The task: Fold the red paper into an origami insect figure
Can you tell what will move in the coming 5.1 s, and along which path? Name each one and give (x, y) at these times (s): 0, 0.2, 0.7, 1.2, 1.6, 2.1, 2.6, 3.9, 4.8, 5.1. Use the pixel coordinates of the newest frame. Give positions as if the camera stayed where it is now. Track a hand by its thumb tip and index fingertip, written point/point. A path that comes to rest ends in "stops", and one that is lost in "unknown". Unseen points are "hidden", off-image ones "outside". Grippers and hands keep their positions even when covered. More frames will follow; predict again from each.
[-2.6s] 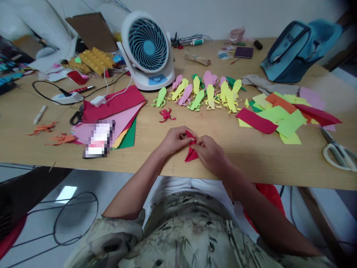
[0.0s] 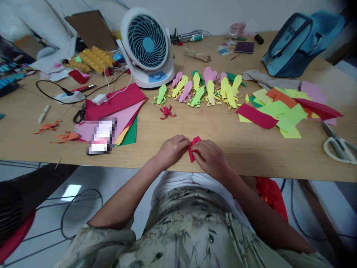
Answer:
left hand: (189, 147)/(189, 148) (189, 149)/(188, 149) (187, 151)/(190, 150) (187, 153)/(191, 152) (191, 152)/(195, 151) (183, 155)/(197, 151) (180, 155)/(195, 152) (206, 132)/(207, 119) (207, 131)/(210, 120) (213, 138)/(215, 129)
right hand: (194, 152)/(191, 153) (195, 154)/(192, 154) (196, 158)/(192, 158) (198, 160)/(191, 159) (207, 160)/(196, 156) (209, 162)/(196, 157) (209, 163)/(195, 158) (207, 160)/(198, 159) (205, 166)/(197, 161) (206, 167)/(197, 161)

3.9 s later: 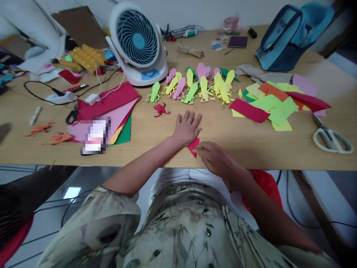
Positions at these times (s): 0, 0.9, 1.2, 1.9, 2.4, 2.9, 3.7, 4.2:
left hand: (200, 128)/(201, 115) (201, 127)/(204, 116) (206, 134)/(209, 125) (207, 130)/(207, 116) (199, 123)/(197, 109) (194, 119)/(190, 106) (193, 115)/(188, 104) (191, 143)/(187, 142)
right hand: (201, 155)/(192, 155) (199, 161)/(192, 157) (201, 162)/(192, 157) (192, 170)/(192, 158) (193, 170)/(191, 155) (193, 169)/(191, 155) (195, 168)/(191, 157) (197, 171)/(190, 159)

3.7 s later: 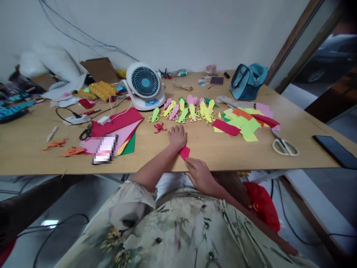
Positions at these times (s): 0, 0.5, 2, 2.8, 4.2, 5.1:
red origami paper: (184, 153) (183, 151) (189, 129) (194, 125) (190, 120) (181, 132)
left hand: (184, 131)/(180, 123) (183, 152)/(179, 151) (191, 130)/(188, 135) (193, 135)/(191, 140) (191, 129)/(185, 135) (183, 122)/(181, 128)
right hand: (187, 172)/(183, 163) (188, 174)/(182, 164) (184, 125)/(187, 130) (191, 117)/(193, 122) (187, 121)/(191, 127) (179, 140)/(182, 146)

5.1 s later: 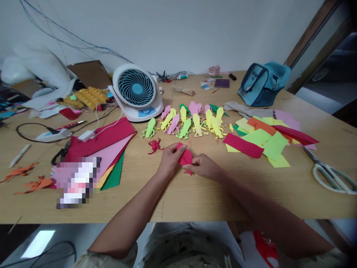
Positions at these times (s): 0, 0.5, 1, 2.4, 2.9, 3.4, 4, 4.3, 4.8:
red origami paper: (186, 157) (184, 157) (182, 159) (190, 168) (192, 172) (200, 184) (198, 189) (199, 187) (200, 186)
left hand: (189, 145)/(185, 152) (186, 142)/(180, 154) (184, 141)/(179, 154) (184, 148)/(190, 153) (188, 152)/(188, 155) (195, 179)/(202, 174) (198, 183)/(199, 186) (195, 181)/(198, 186) (196, 180)/(197, 184)
right hand: (182, 168)/(187, 173) (182, 172)/(188, 179) (184, 168)/(196, 178) (197, 174)/(191, 164) (199, 172)/(194, 167) (206, 178)/(201, 178) (206, 184)/(203, 184) (206, 182)/(204, 183) (208, 181)/(208, 184)

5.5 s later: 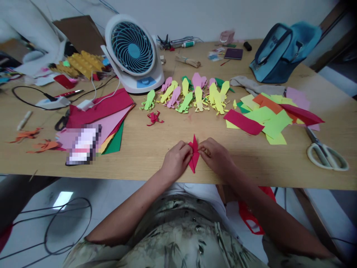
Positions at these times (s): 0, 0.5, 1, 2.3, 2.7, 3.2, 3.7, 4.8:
left hand: (191, 155)/(193, 156) (190, 167)/(196, 160) (191, 168)/(193, 160) (207, 175)/(199, 154) (207, 174)/(200, 153) (207, 175)/(200, 154) (183, 162)/(189, 149) (184, 152)/(186, 154)
right hand: (202, 151)/(199, 152) (200, 151)/(195, 152) (200, 151)/(195, 153) (201, 150)/(191, 144) (199, 143)/(187, 139) (197, 147)/(188, 146) (196, 155)/(188, 149) (197, 155)/(188, 150)

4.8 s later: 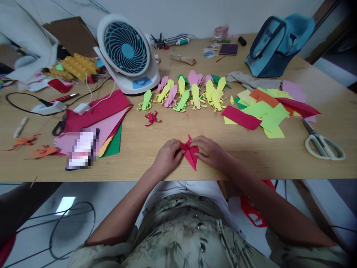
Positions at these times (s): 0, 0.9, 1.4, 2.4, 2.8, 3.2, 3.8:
left hand: (184, 151)/(186, 152) (183, 149)/(184, 150) (183, 161)/(189, 154) (179, 164)/(189, 155) (180, 165)/(190, 156) (183, 164)/(191, 153) (185, 168)/(191, 153)
right hand: (196, 153)/(188, 148) (195, 154)/(184, 147) (194, 151)/(188, 144) (187, 136)/(190, 139) (189, 137)/(190, 138) (198, 149)/(194, 151) (199, 160)/(193, 156)

